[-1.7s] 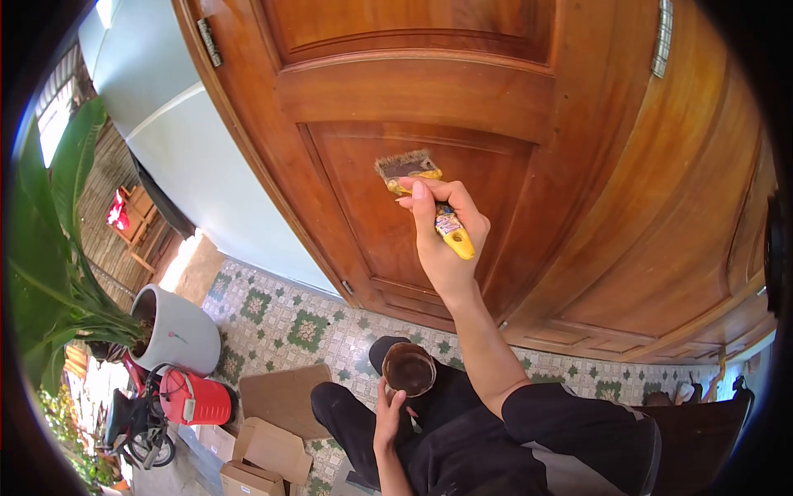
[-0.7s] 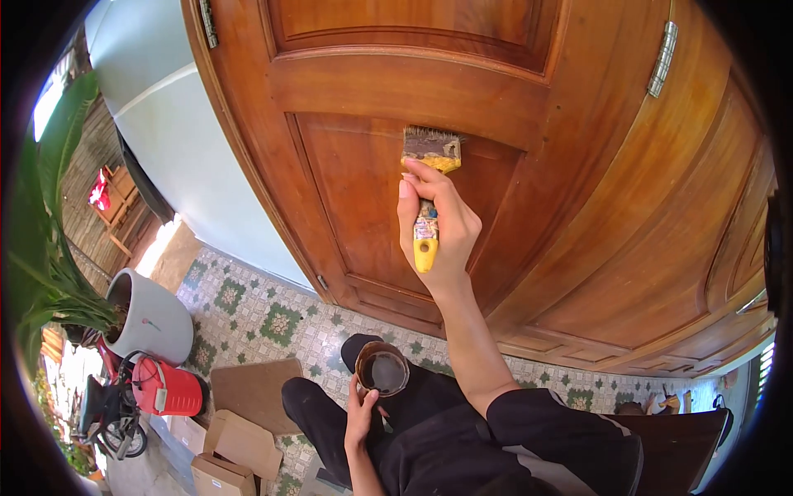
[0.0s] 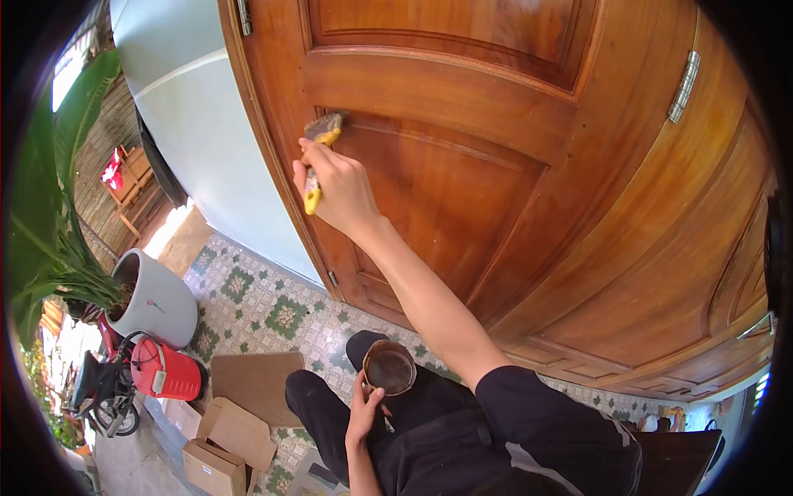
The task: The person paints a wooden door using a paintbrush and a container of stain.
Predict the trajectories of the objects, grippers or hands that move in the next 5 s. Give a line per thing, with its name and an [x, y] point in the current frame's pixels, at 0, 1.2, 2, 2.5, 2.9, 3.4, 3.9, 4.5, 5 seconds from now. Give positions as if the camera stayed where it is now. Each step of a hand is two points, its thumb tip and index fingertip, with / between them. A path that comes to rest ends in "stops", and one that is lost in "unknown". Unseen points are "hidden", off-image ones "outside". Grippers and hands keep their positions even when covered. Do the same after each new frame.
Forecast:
yellow-handled paintbrush: [318, 155] [336, 186] [429, 238] [369, 184] [339, 164] [350, 154] [344, 174] [350, 219] [351, 237]
right hand: [302, 163]/[305, 148] [322, 189]/[330, 196] [414, 249]/[418, 251] [360, 197]/[360, 187] [333, 173]/[325, 156] [342, 164]/[336, 161] [339, 184]/[330, 174] [346, 232]/[344, 230] [349, 252]/[345, 246]

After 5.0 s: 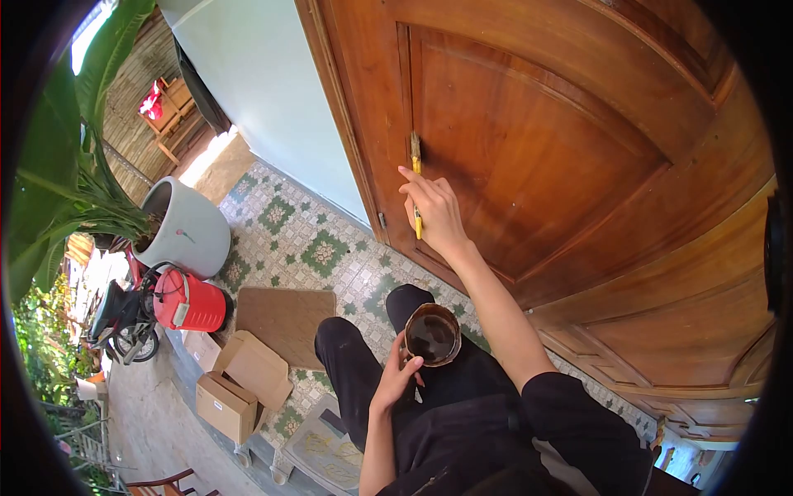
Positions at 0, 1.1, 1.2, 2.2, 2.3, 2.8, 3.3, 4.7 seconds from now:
yellow-handled paintbrush: [416, 182] [415, 221] [416, 225] [416, 241] [420, 241] [473, 276] [489, 280] [452, 234]
right hand: [411, 199]/[408, 191] [410, 236]/[408, 228] [411, 239]/[409, 233] [414, 254]/[411, 248] [420, 256]/[416, 249] [470, 291]/[468, 286] [485, 296]/[482, 286] [450, 249]/[448, 241]

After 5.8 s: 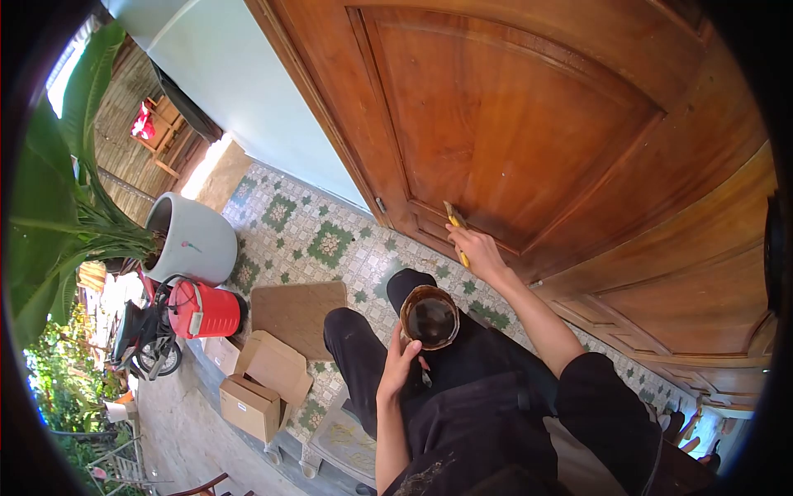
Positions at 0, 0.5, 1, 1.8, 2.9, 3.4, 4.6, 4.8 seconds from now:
yellow-handled paintbrush: [456, 231] [555, 189] [490, 233] [534, 259] [520, 240] [496, 237] [526, 245] [500, 280]
right hand: [460, 245]/[454, 236] [543, 207]/[540, 196] [495, 247]/[486, 237] [530, 272]/[530, 268] [516, 261]/[513, 253] [489, 256]/[489, 249] [574, 241]/[554, 223] [544, 274]/[505, 248]

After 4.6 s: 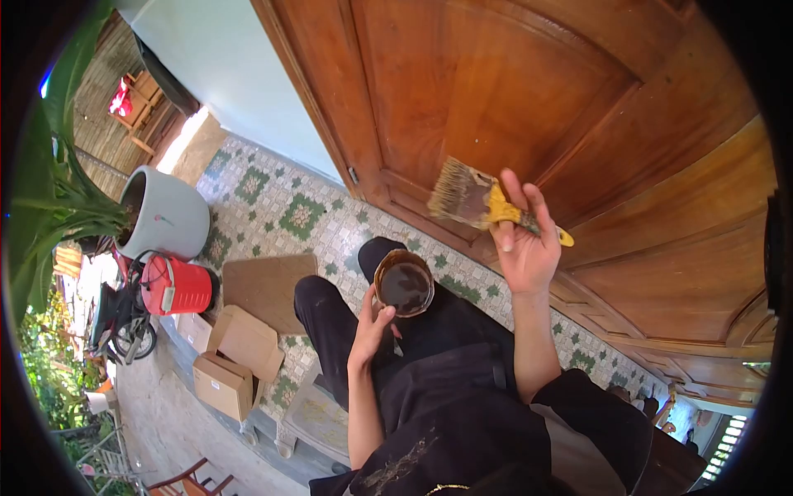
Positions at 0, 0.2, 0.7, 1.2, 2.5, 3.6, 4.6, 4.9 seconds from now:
yellow-handled paintbrush: [498, 207] [471, 239] [426, 274] [429, 277] [638, 220] [587, 211] [596, 197] [680, 172]
right hand: [547, 206]/[527, 185] [516, 233]/[476, 208] [420, 280]/[422, 284] [421, 278]/[422, 285] [643, 248]/[634, 234] [581, 226]/[581, 231] [599, 205]/[596, 213] [690, 204]/[680, 199]

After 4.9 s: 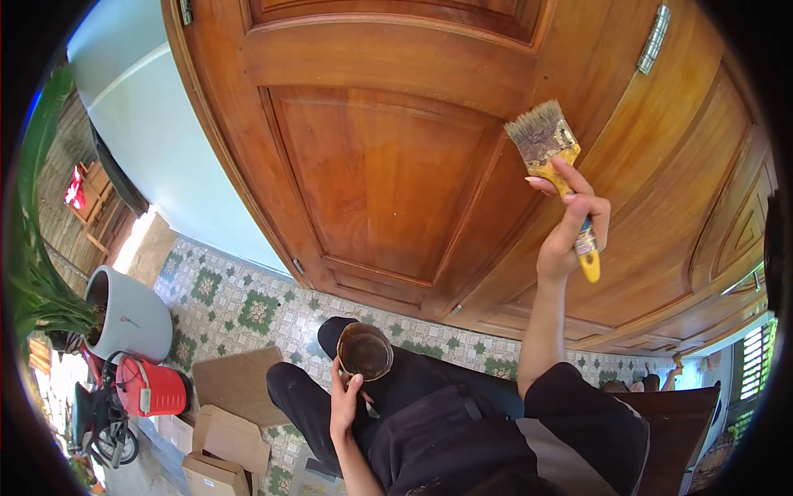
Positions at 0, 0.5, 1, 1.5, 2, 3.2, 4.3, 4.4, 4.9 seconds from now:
yellow-handled paintbrush: [558, 180] [566, 196] [510, 234] [609, 173] [577, 199] [581, 136] [598, 137] [574, 144] [568, 136]
right hand: [573, 201]/[566, 201] [580, 207]/[574, 209] [510, 237]/[506, 237] [638, 194]/[622, 193] [596, 217]/[588, 218] [614, 154]/[602, 162] [633, 163]/[614, 162] [612, 163]/[595, 167] [602, 159]/[583, 160]

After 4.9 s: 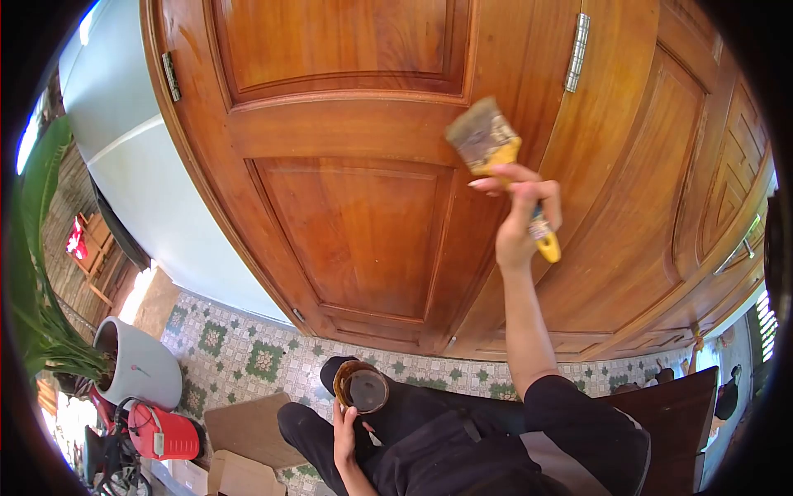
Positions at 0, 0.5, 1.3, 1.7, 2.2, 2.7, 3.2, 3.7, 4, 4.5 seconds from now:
yellow-handled paintbrush: [506, 172] [503, 171] [493, 191] [460, 186] [464, 178] [512, 175] [661, 295] [559, 309] [593, 136] [539, 251]
small round container of stain: [361, 387] [361, 387] [360, 389] [361, 388] [361, 389] [360, 389] [377, 384] [392, 374] [386, 371] [379, 373]
left hand: [354, 408]/[347, 393] [355, 408]/[345, 393] [356, 410]/[342, 394] [357, 409]/[343, 394] [357, 409]/[341, 393] [355, 408]/[344, 394] [365, 401]/[366, 382] [379, 393]/[373, 373] [371, 387]/[374, 378] [365, 387]/[367, 376]
right hand: [538, 186]/[524, 190] [528, 181]/[518, 188] [512, 188]/[507, 197] [480, 174]/[478, 185] [475, 164]/[472, 177] [557, 184]/[543, 177] [678, 266]/[698, 251] [563, 285]/[550, 272] [624, 147]/[595, 137] [567, 252]/[547, 251]

